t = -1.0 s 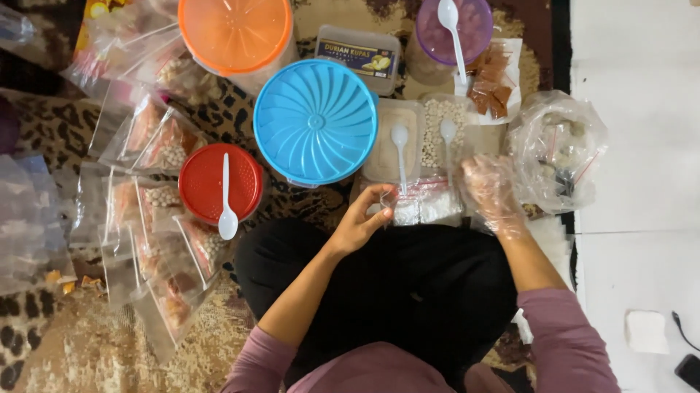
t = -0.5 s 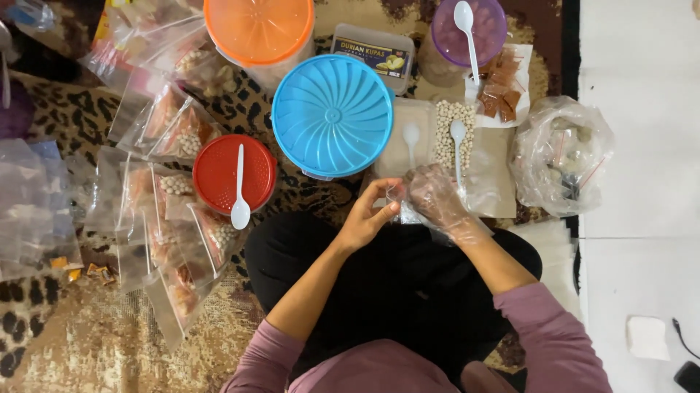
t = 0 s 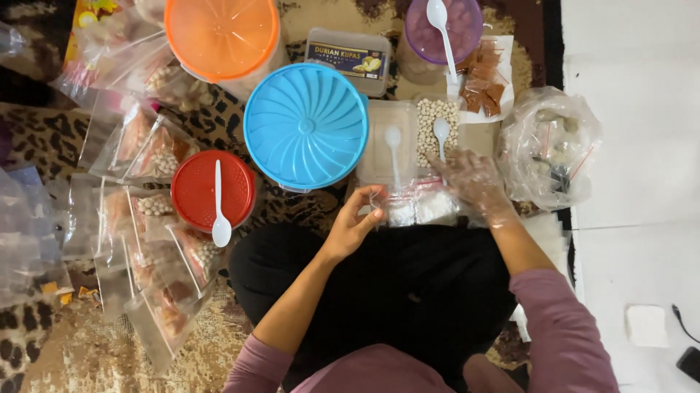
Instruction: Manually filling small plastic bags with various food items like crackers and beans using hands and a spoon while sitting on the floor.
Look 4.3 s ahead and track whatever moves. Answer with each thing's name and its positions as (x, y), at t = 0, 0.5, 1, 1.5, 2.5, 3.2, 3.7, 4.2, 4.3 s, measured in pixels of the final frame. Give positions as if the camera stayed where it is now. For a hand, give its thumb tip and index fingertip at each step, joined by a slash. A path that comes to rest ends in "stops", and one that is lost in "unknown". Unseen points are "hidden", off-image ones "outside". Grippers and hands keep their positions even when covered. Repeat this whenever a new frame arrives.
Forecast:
white plastic spoon: (442, 144) (473, 150) (457, 153) (466, 149) (469, 154) (458, 181) (397, 225) (481, 178) (481, 175)
right hand: (440, 179)/(434, 157) (483, 151)/(474, 145) (473, 149)/(469, 151) (479, 143)/(472, 143) (499, 152)/(489, 152) (498, 177)/(483, 173) (413, 212)/(409, 211) (497, 178)/(494, 171) (494, 176)/(492, 169)

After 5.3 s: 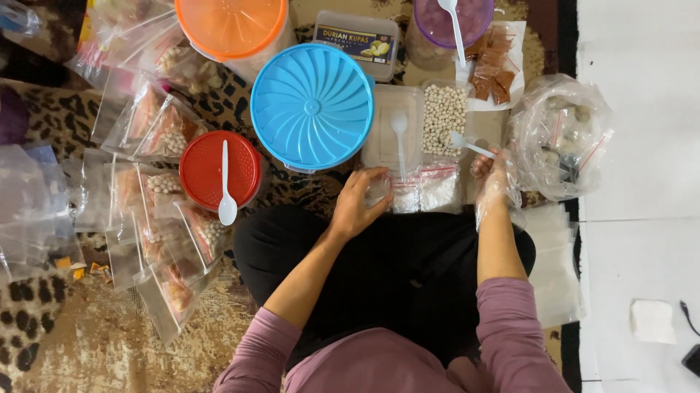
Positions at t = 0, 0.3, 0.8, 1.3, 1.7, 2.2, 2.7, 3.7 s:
white plastic spoon: (477, 148) (477, 149) (477, 150) (438, 181) (420, 186) (475, 160) (474, 145) (482, 154)
left hand: (390, 199)/(385, 171) (391, 198)/(385, 171) (390, 195)/(386, 171) (393, 198)/(385, 172) (392, 200)/(385, 172) (389, 196)/(381, 168) (383, 186)/(383, 164) (391, 196)/(384, 167)
right hand: (502, 151)/(492, 148) (504, 152)/(493, 150) (512, 152)/(498, 149) (476, 171)/(461, 171) (443, 177)/(432, 177) (503, 163)/(496, 157) (491, 142)/(488, 141) (510, 157)/(502, 151)

